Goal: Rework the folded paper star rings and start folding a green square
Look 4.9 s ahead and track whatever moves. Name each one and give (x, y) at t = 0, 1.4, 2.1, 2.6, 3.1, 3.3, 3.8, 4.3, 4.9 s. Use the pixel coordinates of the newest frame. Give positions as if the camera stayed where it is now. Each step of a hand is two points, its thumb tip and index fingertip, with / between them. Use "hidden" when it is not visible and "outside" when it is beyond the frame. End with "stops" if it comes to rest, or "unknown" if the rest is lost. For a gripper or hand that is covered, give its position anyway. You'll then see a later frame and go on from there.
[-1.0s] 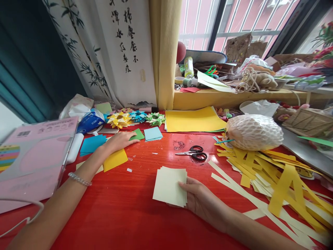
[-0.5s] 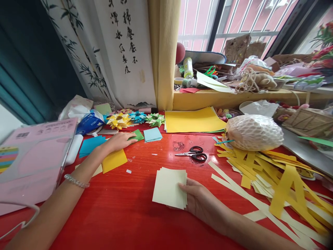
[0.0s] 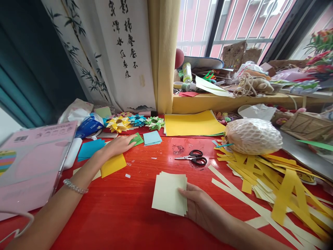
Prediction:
stack of pale yellow paper squares: (170, 193) (170, 194) (173, 175) stops
stack of green paper squares: (136, 140) (136, 140) (178, 157) (180, 167) (183, 160) (183, 160) (183, 161) (183, 162) (179, 162)
left hand: (134, 142)/(137, 135) (137, 142)/(138, 140) (176, 151)/(177, 139) (177, 152)/(178, 149) (170, 151)/(173, 159) (170, 151)/(173, 161) (171, 153)/(174, 164) (172, 156)/(175, 167) (167, 154)/(167, 160)
right hand: (179, 188)/(168, 180) (179, 188)/(169, 180) (185, 174)/(181, 160) (192, 164)/(187, 165) (196, 160)/(192, 161) (196, 160)/(192, 161) (195, 160)/(191, 161) (195, 160)/(191, 161) (191, 164)/(189, 160)

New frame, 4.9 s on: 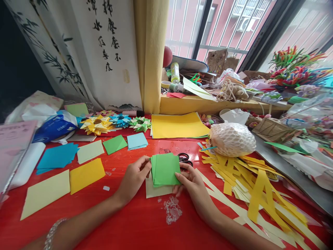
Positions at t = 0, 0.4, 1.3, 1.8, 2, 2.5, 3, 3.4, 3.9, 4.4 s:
stack of pale yellow paper squares: (159, 187) (159, 187) (165, 191) (156, 185) (153, 188) (154, 208) (167, 167) hidden hidden hidden
stack of green paper squares: (165, 169) (162, 180) (168, 175) (172, 179) (165, 185) (164, 193) (166, 174) (167, 173) (167, 174) (160, 179)
left hand: (153, 162)/(153, 168) (158, 169)/(155, 164) (163, 176)/(162, 159) (153, 162)/(158, 159) (157, 166)/(159, 167) (163, 177)/(154, 180) (163, 178)/(162, 160) (162, 177)/(164, 158) (161, 179)/(166, 164) (154, 174)/(161, 164)
right hand: (178, 172)/(176, 167) (172, 184)/(169, 167) (177, 177)/(175, 172) (178, 176)/(175, 176) (169, 186)/(168, 178) (167, 192)/(167, 175) (178, 176)/(177, 171) (177, 177)/(174, 160) (177, 178)/(177, 158) (172, 182)/(167, 168)

